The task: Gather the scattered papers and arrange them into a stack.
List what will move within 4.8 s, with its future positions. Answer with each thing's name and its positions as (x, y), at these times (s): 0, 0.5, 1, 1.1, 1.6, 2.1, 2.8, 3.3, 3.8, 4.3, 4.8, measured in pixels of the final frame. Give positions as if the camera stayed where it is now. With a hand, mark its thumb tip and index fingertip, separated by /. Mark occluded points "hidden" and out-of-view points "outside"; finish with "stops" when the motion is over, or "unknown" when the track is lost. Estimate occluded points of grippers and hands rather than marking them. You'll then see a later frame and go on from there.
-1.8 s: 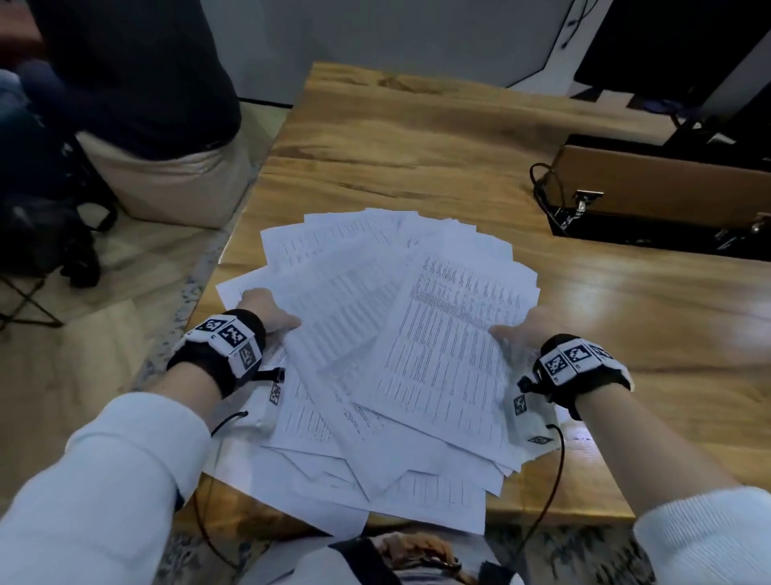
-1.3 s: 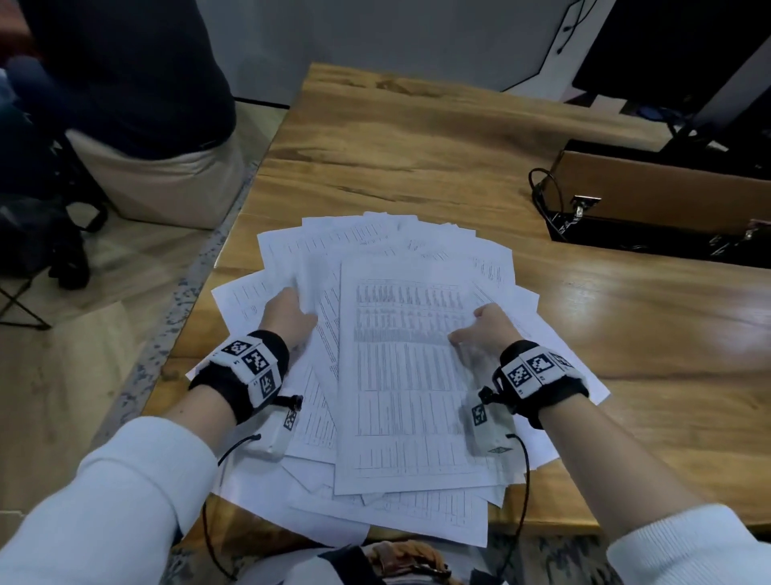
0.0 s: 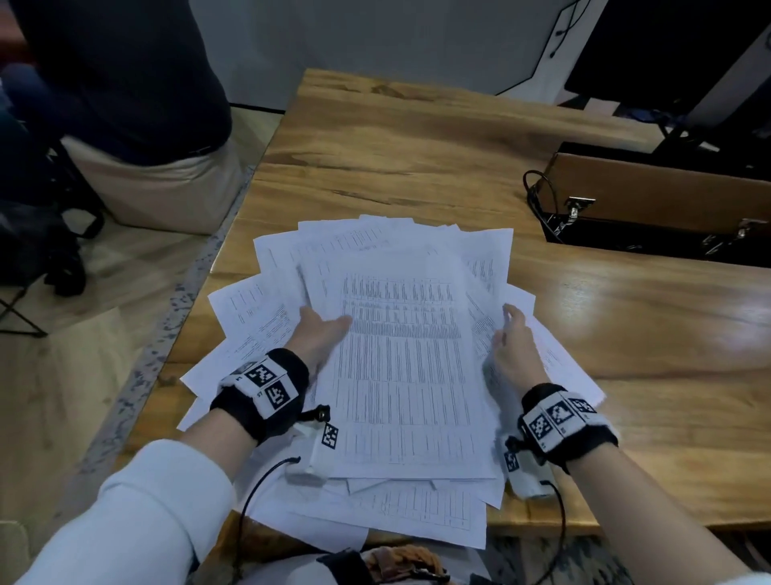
stack of white printed papers: (398, 364) (397, 350) (392, 344) (391, 339) (388, 365) (397, 344) (418, 346) (416, 350) (390, 361) stops
left hand: (352, 310)/(310, 306) (332, 334)/(341, 312) (334, 309)/(342, 310) (333, 306)/(339, 303) (330, 317)/(337, 314) (345, 304)/(329, 296) (296, 322)/(271, 303) (314, 325)/(305, 322) (302, 324)/(293, 327) (318, 325)/(301, 315) (311, 315)/(319, 330)
right hand: (498, 333)/(505, 309) (501, 328)/(500, 333) (460, 334)/(448, 341) (472, 335)/(458, 341) (487, 328)/(469, 328) (477, 292)/(459, 316) (493, 334)/(508, 327) (486, 330)/(488, 330) (446, 348)/(444, 347) (441, 350)/(454, 337) (451, 333)/(465, 332)

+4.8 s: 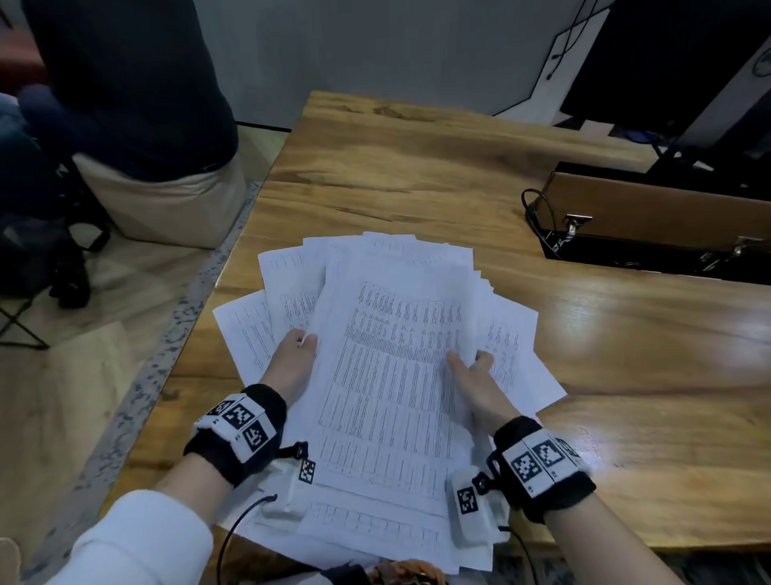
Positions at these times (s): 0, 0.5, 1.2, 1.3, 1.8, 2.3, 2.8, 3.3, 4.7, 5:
stack of white printed papers: (388, 376) (381, 357) (372, 355) (379, 356) (368, 361) (356, 345) (377, 364) (375, 362) (434, 189) (436, 195)
left hand: (314, 330)/(321, 345) (325, 336)/(318, 337) (319, 342)/(324, 344) (326, 340)/(327, 342) (317, 357)/(327, 352) (299, 335)/(310, 331) (334, 349)/(327, 333) (318, 357)/(325, 349) (355, 212)/(344, 184) (381, 165)/(335, 136)
right hand: (452, 348)/(465, 348) (477, 367)/(485, 375) (468, 378)/(467, 384) (460, 378)/(446, 387) (454, 330)/(458, 330) (481, 341)/(469, 342) (444, 336)/(445, 336) (461, 348)/(450, 365) (503, 211)/(524, 187) (511, 183)/(541, 146)

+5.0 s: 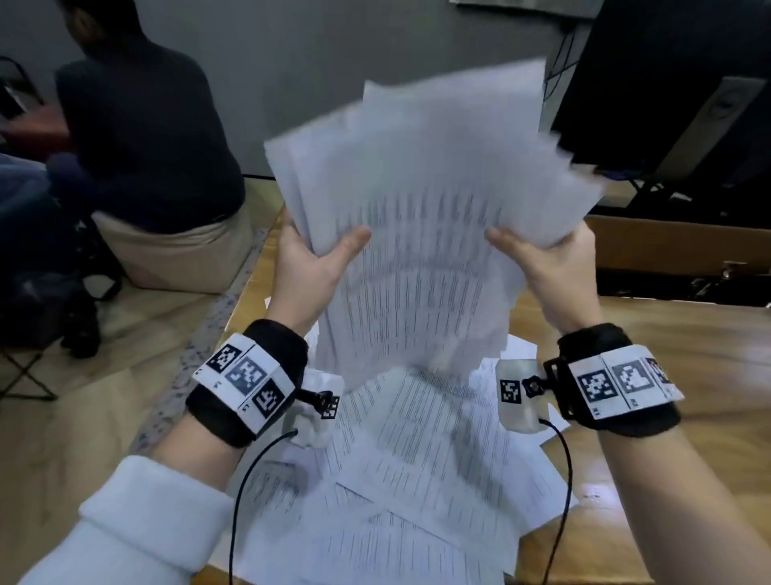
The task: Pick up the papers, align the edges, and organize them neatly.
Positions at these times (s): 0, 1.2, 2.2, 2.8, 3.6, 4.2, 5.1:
stack of white printed papers: (424, 241) (419, 279) (368, 395) (363, 378) (362, 385) (379, 402) (359, 393)
left hand: (373, 220)/(333, 196) (380, 277)/(358, 249) (313, 366)/(311, 369) (303, 351)/(309, 352) (306, 369)/(305, 364) (330, 373)/(327, 366) (304, 367)/(310, 361)
right hand: (489, 229)/(515, 195) (486, 228)/(497, 213) (474, 385)/(478, 380) (463, 348)/(462, 337) (484, 380)/(484, 392) (454, 381)/(461, 396) (477, 401)/(487, 414)

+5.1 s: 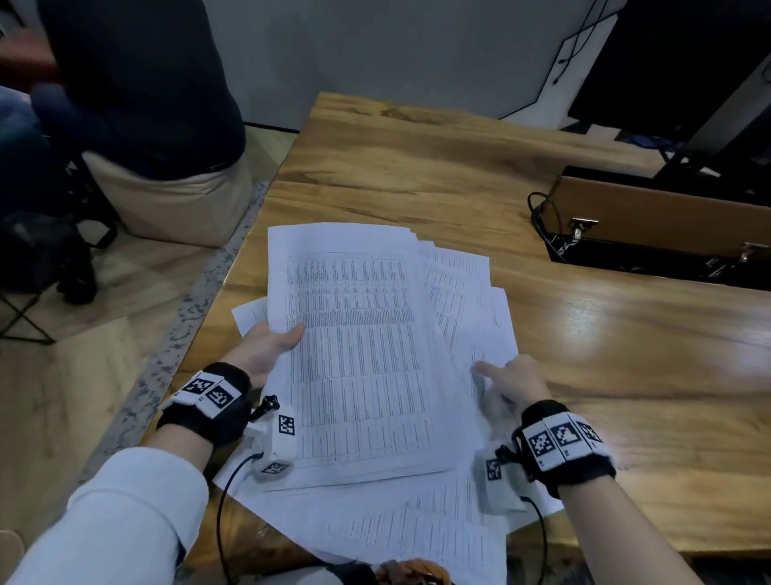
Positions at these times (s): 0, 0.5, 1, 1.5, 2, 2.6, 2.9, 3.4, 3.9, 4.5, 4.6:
stack of white printed papers: (361, 356) (367, 360) (389, 371) (431, 380) (429, 364) (410, 369) (412, 354) (407, 355) (431, 356) (432, 345) (432, 340)
left hand: (306, 326)/(312, 320) (312, 329)/(315, 322) (344, 319)/(337, 299) (334, 356)/(329, 358) (318, 340)/(326, 355) (331, 322)/(338, 331) (332, 306)/(348, 338) (356, 329)/(328, 297) (285, 360)/(252, 343) (301, 314)/(303, 309) (303, 299)/(312, 303)
right hand: (481, 370)/(490, 383) (477, 324)/(469, 332) (433, 349)/(436, 330) (490, 360)/(492, 351) (487, 347)/(488, 344) (464, 346)/(456, 349) (470, 334)/(462, 332) (459, 343)/(475, 315) (486, 344)/(489, 333) (486, 333)/(484, 323) (484, 326)/(482, 318)

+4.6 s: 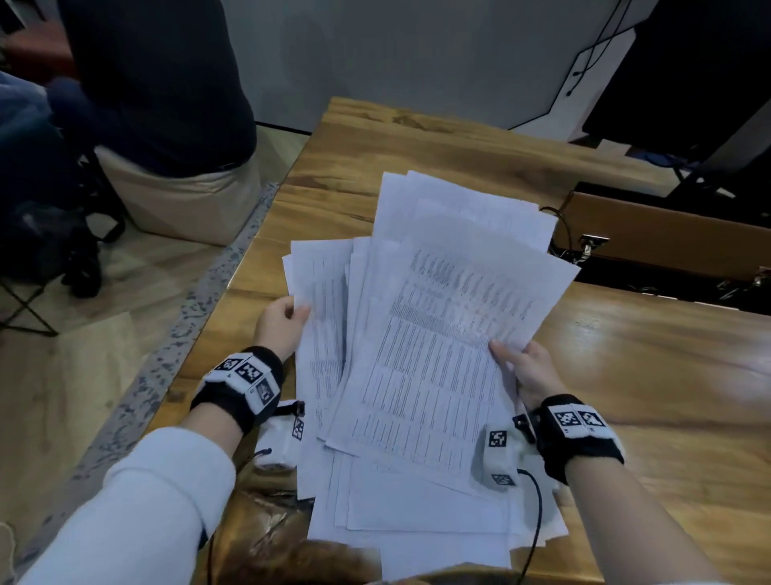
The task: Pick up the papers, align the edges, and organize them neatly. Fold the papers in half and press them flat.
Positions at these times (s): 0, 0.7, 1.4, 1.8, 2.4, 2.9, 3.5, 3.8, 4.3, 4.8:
stack of white printed papers: (436, 356) (394, 366) (397, 374) (396, 385) (437, 251) (463, 198) (457, 234) (467, 200) (449, 226) (447, 241)
left hand: (306, 308)/(315, 312) (295, 320)/(294, 321) (348, 333)/(330, 319) (355, 347)/(344, 325) (373, 249)/(362, 234) (402, 185)/(353, 154) (421, 188)/(378, 131) (431, 122)/(385, 72) (387, 79)/(389, 86) (352, 87)/(346, 86)
right hand: (489, 344)/(487, 334) (445, 336)/(443, 331) (436, 335)/(440, 328) (440, 362)/(443, 351) (498, 261)/(510, 235) (529, 212)/(561, 184) (534, 193)/(569, 166) (554, 171)/(598, 139) (616, 97)/(611, 98) (616, 96)/(617, 105)

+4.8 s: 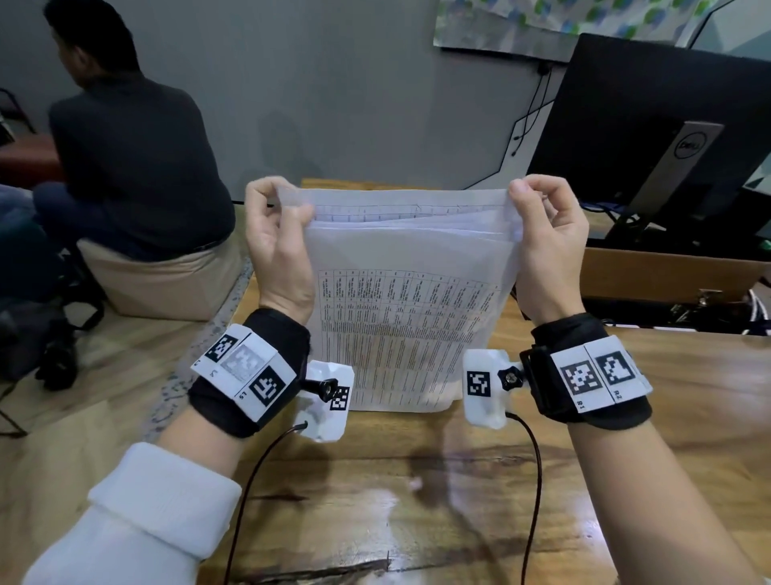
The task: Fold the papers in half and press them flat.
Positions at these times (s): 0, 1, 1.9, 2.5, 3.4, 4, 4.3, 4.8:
stack of white printed papers: (398, 308) (410, 315) (405, 317) (410, 302) (408, 309) (372, 261) (423, 317) (411, 299)
left hand: (305, 197)/(299, 197) (371, 259)/(340, 226) (376, 233)/(334, 198) (358, 277)/(338, 244) (364, 308)/(352, 306) (335, 299)/(342, 304) (295, 320)/(305, 298) (329, 320)/(313, 309)
right hand: (510, 185)/(511, 191) (484, 236)/(540, 185) (508, 210)/(528, 198) (465, 279)/(477, 254) (455, 325)/(461, 312) (443, 346)/(443, 333) (496, 348)/(500, 334) (482, 344)/(488, 325)

